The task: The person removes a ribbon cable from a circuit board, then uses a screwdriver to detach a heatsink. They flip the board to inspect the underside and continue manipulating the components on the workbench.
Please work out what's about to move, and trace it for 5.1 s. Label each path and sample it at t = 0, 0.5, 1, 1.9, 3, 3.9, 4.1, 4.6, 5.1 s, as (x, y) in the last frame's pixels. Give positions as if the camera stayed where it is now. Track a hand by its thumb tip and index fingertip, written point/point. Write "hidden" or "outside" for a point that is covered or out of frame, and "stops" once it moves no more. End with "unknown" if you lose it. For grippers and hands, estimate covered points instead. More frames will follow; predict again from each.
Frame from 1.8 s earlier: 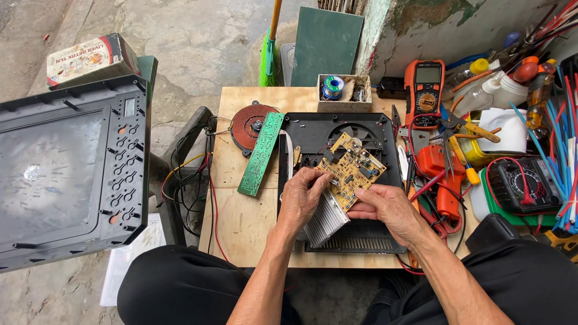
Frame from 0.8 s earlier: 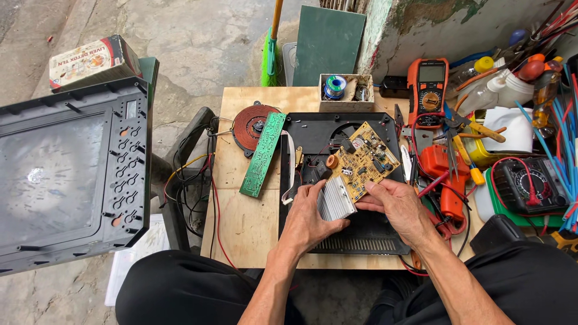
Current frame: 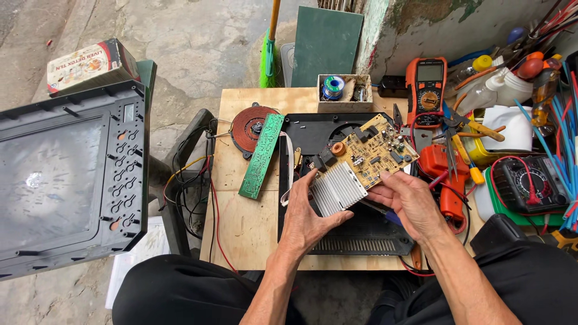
yellow and green main circuit board: (367, 157) (361, 159) (363, 160) (323, 160) stops
finned aluminium heatsink: (338, 190) (336, 190) (336, 191) (305, 199) (304, 203) stops
left hand: (351, 216)/(314, 167) (346, 216)/(301, 163) (351, 214)/(317, 170) (282, 176)/(310, 178) (282, 182)/(315, 186) stops
right hand: (382, 174)/(373, 175) (384, 177)/(384, 184) (383, 172)/(380, 179) (350, 188)/(353, 183) (345, 191)/(352, 177) (347, 191)/(350, 177) (345, 191)/(347, 178) (341, 189)/(340, 174) (343, 190)/(341, 175)

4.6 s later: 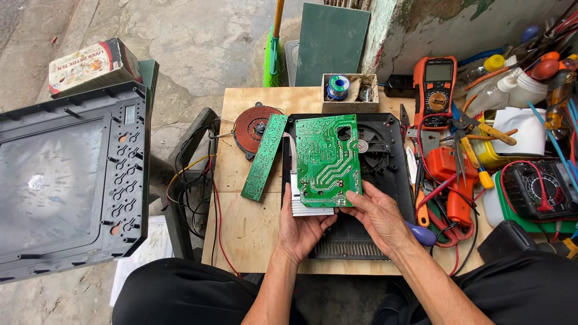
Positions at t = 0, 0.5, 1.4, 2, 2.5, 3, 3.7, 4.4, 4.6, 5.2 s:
finned aluminium heatsink: (308, 207) (309, 207) (308, 208) (309, 208) (309, 208) (309, 207) (303, 195) stops
left hand: (286, 184)/(320, 187) (288, 182)/(321, 186) (287, 184)/(319, 186) (287, 184)/(318, 185) (289, 184)/(318, 185) (288, 182)/(320, 186) (317, 203)/(312, 191) (315, 200)/(313, 193) stops

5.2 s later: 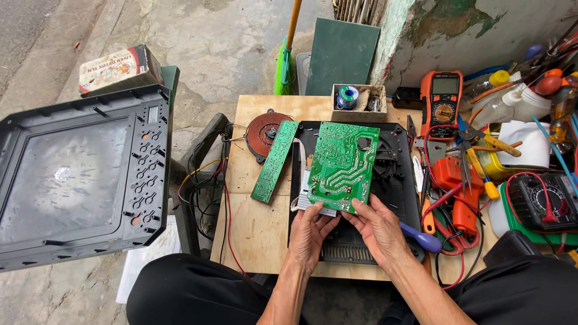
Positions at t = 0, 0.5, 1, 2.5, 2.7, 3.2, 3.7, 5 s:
yellow and green main circuit board: (343, 167) (368, 160) (376, 171) (365, 166) (365, 166) (372, 167) (368, 163) (365, 139)
finned aluminium heatsink: (309, 200) (340, 188) (356, 203) (345, 201) (347, 203) (353, 206) (345, 200) (345, 185)
left hand: (323, 202)/(319, 197) (331, 209)/(333, 179) (322, 219)/(329, 185) (322, 207)/(320, 196) (325, 208)/(324, 198) (333, 214)/(328, 200) (321, 205)/(320, 195) (369, 203)/(330, 165)
right hand: (353, 201)/(355, 186) (391, 176)/(362, 172) (379, 193)/(383, 194) (370, 191)/(375, 191) (372, 192)/(383, 201) (379, 193)/(372, 189) (380, 189)/(375, 185) (361, 166)/(361, 181)

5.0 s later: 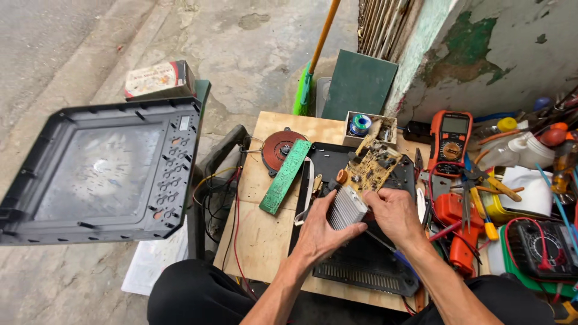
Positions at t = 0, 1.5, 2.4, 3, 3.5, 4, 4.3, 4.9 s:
yellow and green main circuit board: (368, 170) (337, 182) (346, 183) (355, 185) (359, 189) (363, 190) (367, 187) (371, 191)
finned aluminium heatsink: (346, 209) (333, 215) (324, 212) (286, 220) (258, 235) stops
left hand: (365, 229)/(334, 189) (330, 204)/(344, 203) (307, 200)/(329, 199) (263, 213)/(278, 207) (240, 226)/(245, 227) (248, 222)/(228, 213) (293, 216)/(299, 203) (293, 219)/(289, 203)
right hand: (362, 194)/(362, 208) (349, 233)/(345, 211) (365, 225)/(365, 230) (366, 225)/(359, 224) (369, 226)/(366, 216) (383, 225)/(377, 225) (390, 220)/(383, 224) (394, 225)/(391, 234)

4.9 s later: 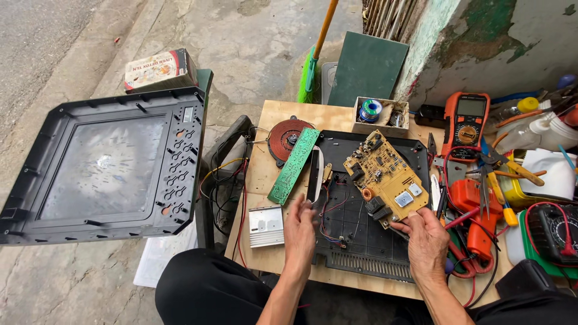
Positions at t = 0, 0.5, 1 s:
yellow and green main circuit board: (386, 179) (391, 177) (398, 175)
left hand: (306, 210)/(301, 193) (324, 212)/(322, 187) (401, 283)/(384, 235)
right hand: (411, 214)/(408, 223) (415, 213)/(410, 222) (421, 211)/(413, 207)

